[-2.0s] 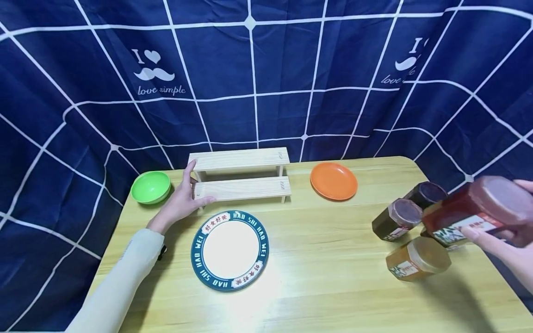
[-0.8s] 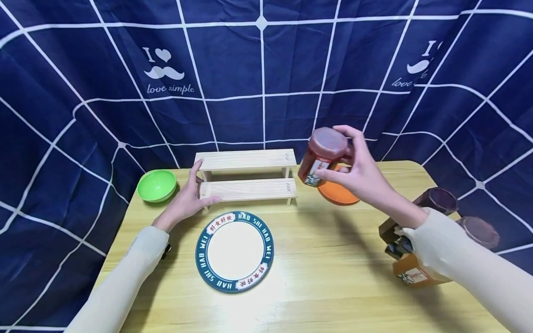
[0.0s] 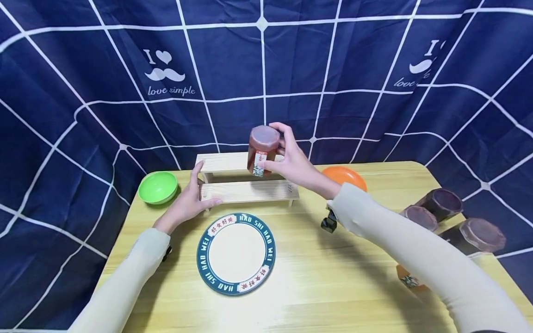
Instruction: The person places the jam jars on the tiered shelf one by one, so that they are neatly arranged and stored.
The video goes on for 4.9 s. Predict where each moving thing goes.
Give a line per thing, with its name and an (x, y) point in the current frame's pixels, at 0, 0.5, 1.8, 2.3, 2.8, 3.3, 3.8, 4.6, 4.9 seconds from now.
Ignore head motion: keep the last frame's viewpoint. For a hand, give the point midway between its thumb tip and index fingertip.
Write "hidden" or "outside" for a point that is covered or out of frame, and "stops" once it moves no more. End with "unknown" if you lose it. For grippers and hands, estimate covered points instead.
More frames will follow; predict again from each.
red jam jar: (262, 151) (239, 148) (231, 145) stops
yellow jam jar: (413, 277) (413, 277) (413, 277) (413, 277) (413, 277) (413, 277) (413, 277) (413, 277) (466, 280)
right hand: (271, 143) (247, 141) (248, 139) (274, 138) (310, 146) (376, 161) (437, 205) (457, 259) (453, 265)

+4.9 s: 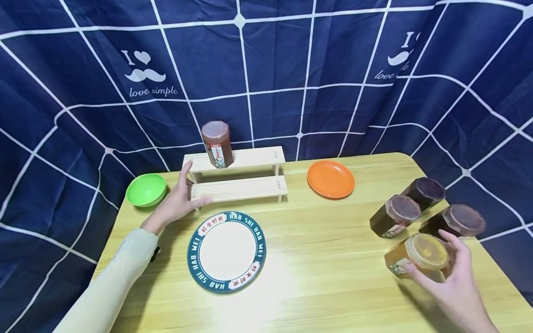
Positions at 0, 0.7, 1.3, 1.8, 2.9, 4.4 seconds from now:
yellow jam jar: (416, 256) (415, 255) (412, 252) (401, 243) (337, 207) (266, 146)
right hand: (436, 252) (431, 255) (429, 253) (421, 245) (352, 203) (277, 138)

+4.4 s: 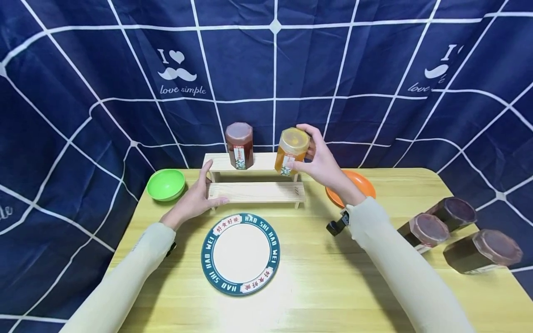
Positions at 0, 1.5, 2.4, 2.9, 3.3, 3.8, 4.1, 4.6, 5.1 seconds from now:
yellow jam jar: (291, 152) (277, 145) stops
right hand: (301, 144) (287, 137) (313, 143) (340, 155) (375, 174) (432, 203) (459, 217) (454, 229) (441, 235)

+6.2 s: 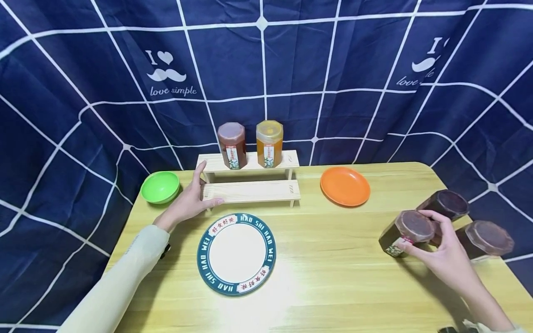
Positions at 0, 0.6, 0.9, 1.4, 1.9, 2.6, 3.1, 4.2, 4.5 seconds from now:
dark brown jam jar: (406, 233) (393, 235) (381, 228) (347, 210) (312, 192) (262, 181) (231, 181) (216, 180) (216, 179)
right hand: (421, 230) (409, 231) (397, 224) (359, 206) (324, 188) (269, 173) (238, 174) (221, 173) (223, 173)

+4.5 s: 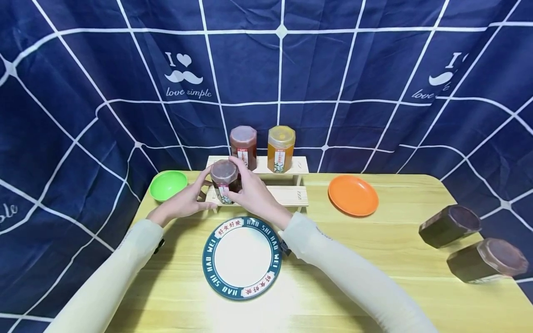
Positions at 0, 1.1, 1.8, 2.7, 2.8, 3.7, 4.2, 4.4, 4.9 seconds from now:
right hand: (234, 175) (297, 183) (381, 199) (483, 232) (495, 234) (523, 255) (507, 259) (505, 259) (499, 259)

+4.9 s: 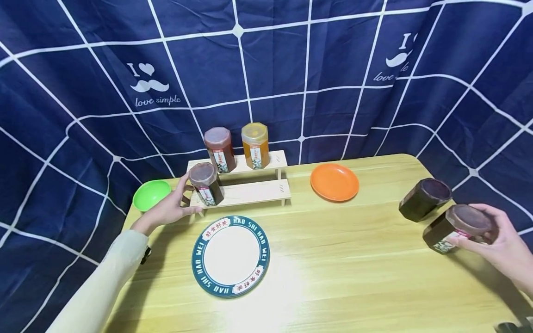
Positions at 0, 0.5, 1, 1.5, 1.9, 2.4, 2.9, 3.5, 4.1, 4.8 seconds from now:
dark brown jam jar: (456, 229) (455, 234) (447, 227) (419, 216) (384, 209) (340, 196) (304, 188) (270, 188) (250, 183) (242, 180)
right hand: (471, 227) (472, 226) (468, 222) (439, 211) (405, 206) (359, 193) (319, 184) (283, 182) (261, 178) (252, 173)

